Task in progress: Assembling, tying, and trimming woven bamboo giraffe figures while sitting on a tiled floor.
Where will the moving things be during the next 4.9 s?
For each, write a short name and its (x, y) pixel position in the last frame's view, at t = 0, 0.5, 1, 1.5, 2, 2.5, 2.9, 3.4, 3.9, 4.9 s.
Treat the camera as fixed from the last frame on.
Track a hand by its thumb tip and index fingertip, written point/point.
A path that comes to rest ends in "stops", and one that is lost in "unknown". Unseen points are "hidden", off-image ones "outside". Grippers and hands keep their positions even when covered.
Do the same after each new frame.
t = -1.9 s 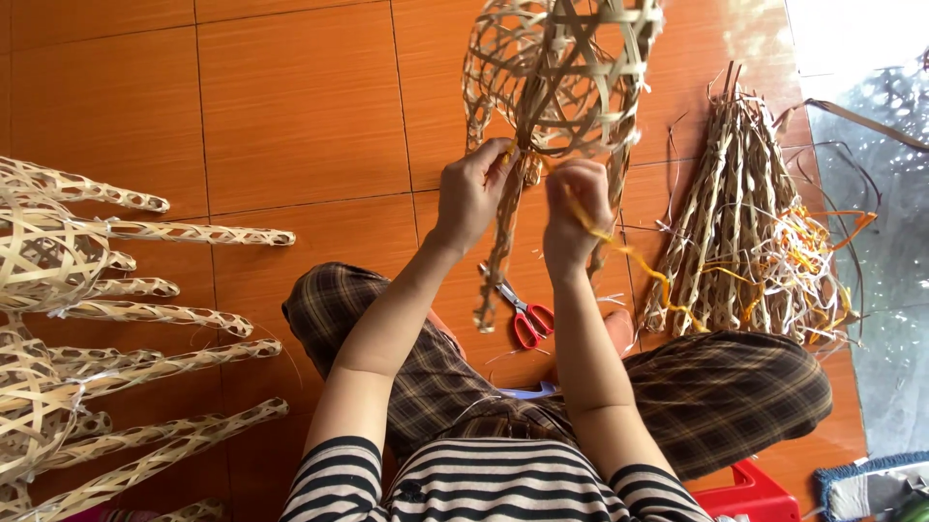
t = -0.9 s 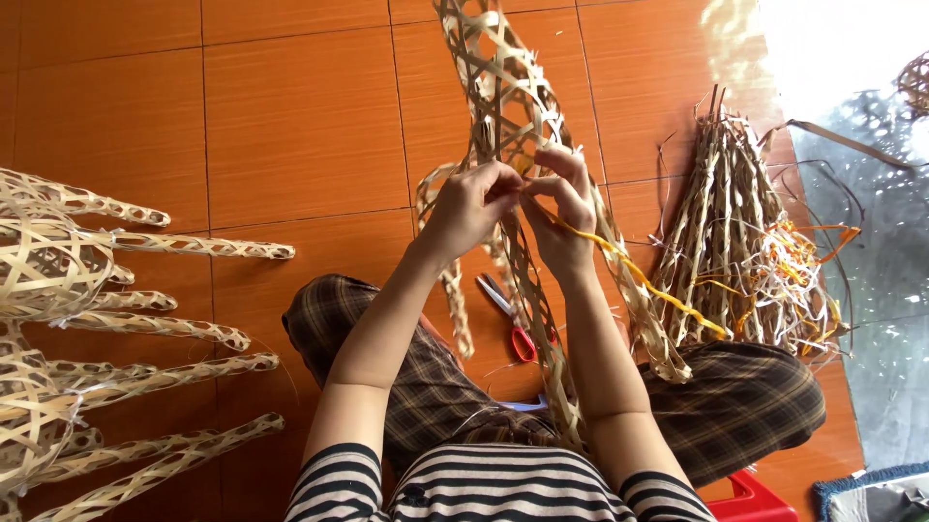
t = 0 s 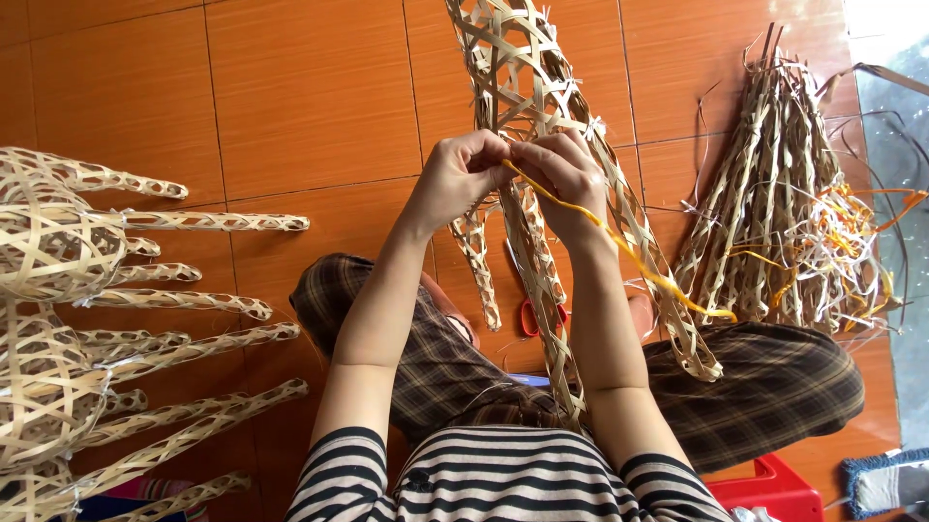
woven bamboo giraffe figure: (525, 113) (530, 116) (527, 114) (523, 118) (531, 129) (531, 133) (518, 134) (512, 124) (500, 114) (497, 137)
long yellow tying string: (624, 246) (615, 248) (629, 255) (634, 242) (629, 249) (649, 245) (634, 232) (634, 238) (641, 224) (613, 223)
left hand: (515, 166)/(514, 163) (516, 162)/(506, 165) (509, 182)/(508, 179) (511, 164)/(511, 163) (508, 164)/(506, 172) (513, 171)/(506, 185) (503, 169)/(499, 173) (496, 156)/(491, 165) (495, 180)/(497, 177) (507, 180)/(512, 166)
right hand: (514, 163)/(514, 146) (531, 168)/(541, 163) (527, 177)/(526, 162) (522, 174)/(518, 153) (535, 178)/(546, 175) (544, 181)/(546, 187) (508, 197)/(510, 187) (499, 199)/(504, 179) (498, 181)/(502, 182) (506, 199)/(507, 187)

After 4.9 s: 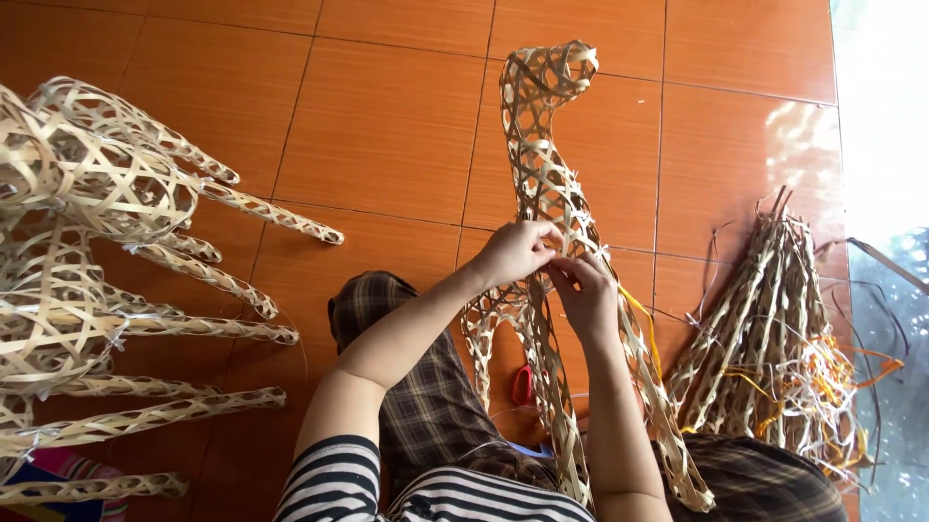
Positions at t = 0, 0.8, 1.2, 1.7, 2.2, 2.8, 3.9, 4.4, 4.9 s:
woven bamboo giraffe figure: (556, 215) (570, 213) (570, 217) (562, 228) (566, 215) (622, 125) (607, 182) (604, 182) (590, 167)
long yellow tying string: (643, 316) (645, 339) (644, 341) (654, 371) (605, 304) (637, 282) (559, 371) (547, 354) (548, 354)
left hand: (553, 254)/(560, 243) (550, 243)/(547, 238) (555, 249)/(546, 257) (550, 265)/(548, 276) (553, 234)/(551, 248) (546, 198)/(550, 207) (535, 258)/(530, 265) (528, 264)/(514, 240) (516, 228)/(518, 228)
right hand: (550, 269)/(554, 259) (562, 261)/(558, 258) (563, 255)/(558, 253) (578, 266)/(572, 279) (605, 309)/(634, 265) (619, 318)/(665, 291) (610, 369)/(631, 371) (554, 342)/(559, 339) (561, 339)/(564, 339)

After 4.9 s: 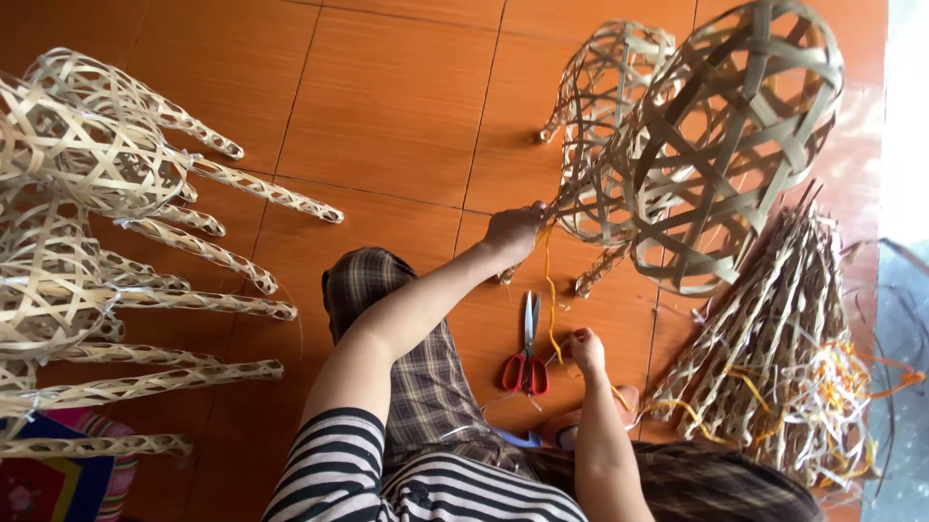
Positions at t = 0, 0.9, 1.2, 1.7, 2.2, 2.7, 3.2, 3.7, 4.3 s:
woven bamboo giraffe figure: (624, 160) (640, 187) (627, 169) (632, 170) (637, 170) (649, 164) (643, 185) stops
long yellow tying string: (555, 348) (529, 356) (526, 366) (572, 364) (577, 368) (570, 376) (570, 370) (586, 387) (586, 387)
red-handled scissors: (527, 355) (522, 362) (519, 353) (606, 337) (641, 329) (615, 311) (586, 284) (582, 318) (556, 347)
left hand: (538, 217)/(540, 217) (554, 253)/(533, 248) (566, 242)/(530, 252) (557, 239)/(545, 252) (553, 238)/(547, 239) (547, 243)/(544, 250) (560, 258)/(557, 265) (520, 286)/(510, 279) (551, 251)/(551, 206)
right hand: (570, 332)/(573, 332) (509, 382)/(512, 388) (509, 370)/(518, 368) (606, 347)/(614, 341) (638, 354)/(637, 335) (623, 337)/(607, 330) (589, 307)/(574, 295) (564, 323)/(566, 322) (598, 311)/(604, 302)

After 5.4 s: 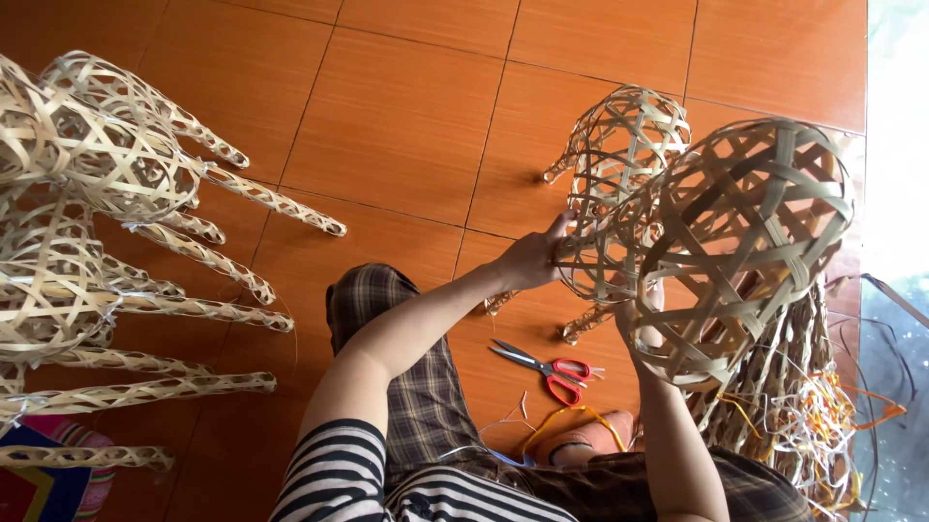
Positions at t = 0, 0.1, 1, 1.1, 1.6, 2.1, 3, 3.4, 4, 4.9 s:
woven bamboo giraffe figure: (627, 218) (631, 217) (620, 219) (626, 220) (627, 212) (632, 208) (623, 196) (610, 199) (608, 192) (484, 260)
left hand: (568, 268)/(570, 214) (565, 266)/(571, 215) (574, 252)/(572, 169) (561, 239)/(569, 181) (565, 210)/(567, 203) (555, 228)/(557, 187) (556, 230)/(558, 211) (564, 224)/(562, 186) (547, 212)/(548, 174) (542, 328)/(596, 285)
right hand: (618, 246)/(648, 224) (619, 235)/(645, 212) (671, 243)/(647, 234) (659, 258)/(640, 248) (619, 280)/(616, 268) (599, 272)/(602, 260) (545, 273)/(552, 265) (639, 282)/(688, 278) (637, 288)/(653, 275) (620, 386)/(649, 380)

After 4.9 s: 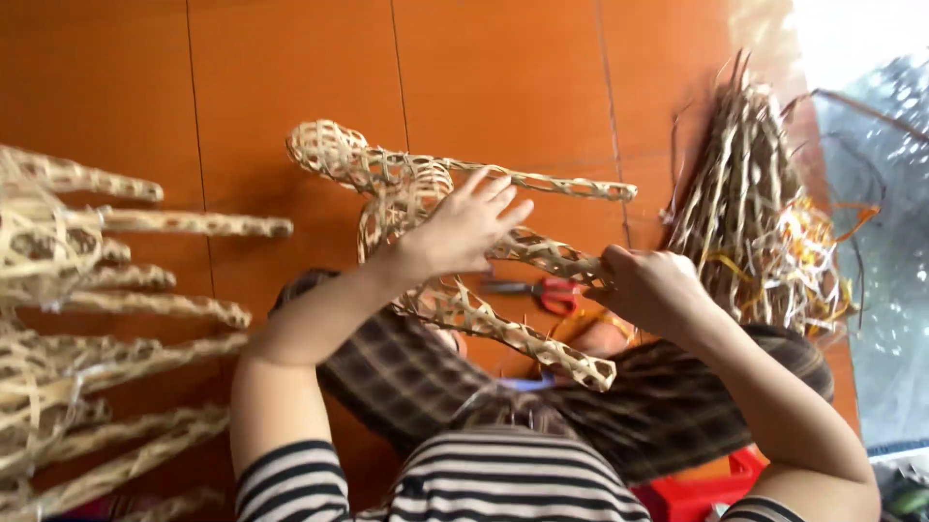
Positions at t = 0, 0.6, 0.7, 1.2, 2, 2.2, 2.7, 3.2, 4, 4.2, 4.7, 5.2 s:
woven bamboo giraffe figure: (409, 218) (420, 212) (422, 209) (423, 208) (414, 196) (406, 192) (409, 135) (401, 142) (550, 129) (547, 127) (537, 130) (536, 126)
left hand: (496, 263)/(533, 201) (491, 286)/(501, 267) (491, 287)/(499, 266) (521, 248)/(521, 242) (509, 215)/(513, 200) (506, 209)/(528, 135) (432, 219)/(405, 209) (431, 186)/(442, 192) (460, 159)/(454, 155) (463, 165)/(453, 147) (435, 121)/(456, 113) (430, 128)/(451, 125)
right hand: (589, 291)/(615, 274) (591, 375)/(592, 313) (597, 370)/(602, 316) (553, 278)/(552, 265) (509, 337)/(505, 278) (538, 290)/(538, 254) (522, 251)/(521, 211) (528, 263)/(526, 219) (584, 192)/(595, 174) (583, 190)/(598, 165) (594, 181)/(613, 162) (603, 181)/(620, 164)

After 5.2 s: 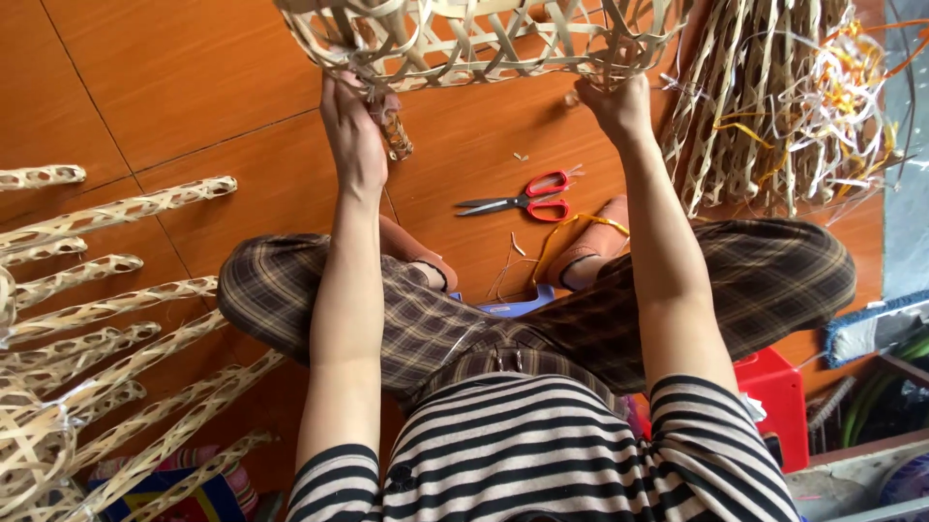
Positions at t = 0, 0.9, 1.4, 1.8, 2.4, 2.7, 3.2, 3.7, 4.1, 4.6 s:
woven bamboo giraffe figure: (479, 36) (475, 56) (475, 127) (457, 95) (470, 17) (482, 31) (493, 43) (490, 31) (511, 6) outside
left hand: (343, 79)/(369, 68) (383, 108)/(349, 65) (368, 108)/(338, 83) (377, 98)/(342, 64) (361, 93)/(352, 54) (407, 108)/(405, 97) (400, 107)/(400, 90) (404, 110)/(399, 87) (409, 111)/(391, 78) (412, 107)/(403, 109)
right hand: (578, 83)/(596, 55) (582, 69)/(598, 29) (566, 28)/(574, 7) (595, 32)/(604, 19) (585, 89)/(599, 67) (565, 63)/(598, 39) (573, 78)/(575, 75) (561, 89)/(609, 34) (563, 140)/(577, 122) (558, 60)/(616, 21)

